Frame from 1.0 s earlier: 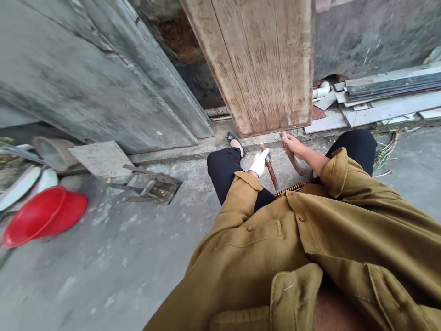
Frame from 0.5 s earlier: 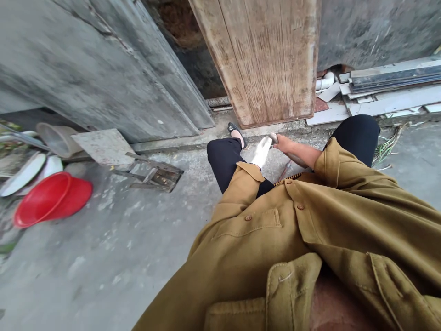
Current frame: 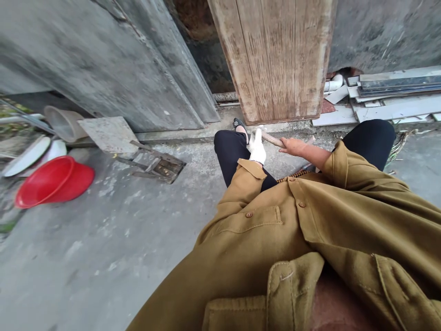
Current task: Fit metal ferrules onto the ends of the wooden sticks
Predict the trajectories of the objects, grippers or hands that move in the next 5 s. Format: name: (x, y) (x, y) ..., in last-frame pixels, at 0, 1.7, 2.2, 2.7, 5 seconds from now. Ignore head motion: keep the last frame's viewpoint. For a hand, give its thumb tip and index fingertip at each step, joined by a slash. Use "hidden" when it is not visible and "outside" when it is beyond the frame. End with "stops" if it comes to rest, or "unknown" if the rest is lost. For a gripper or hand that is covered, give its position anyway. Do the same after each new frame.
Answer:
curved wooden stick: (277, 143) (310, 142) (295, 132) (295, 144) (295, 138)
right hand: (280, 151)/(282, 145) (297, 147)/(301, 148) (288, 134)/(293, 140) (295, 147)/(302, 151) (294, 141)/(297, 143)

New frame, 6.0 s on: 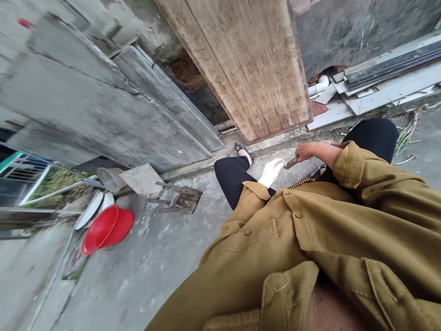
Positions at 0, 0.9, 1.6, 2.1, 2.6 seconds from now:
curved wooden stick: (291, 171) (292, 174) (288, 144) (290, 171) hidden

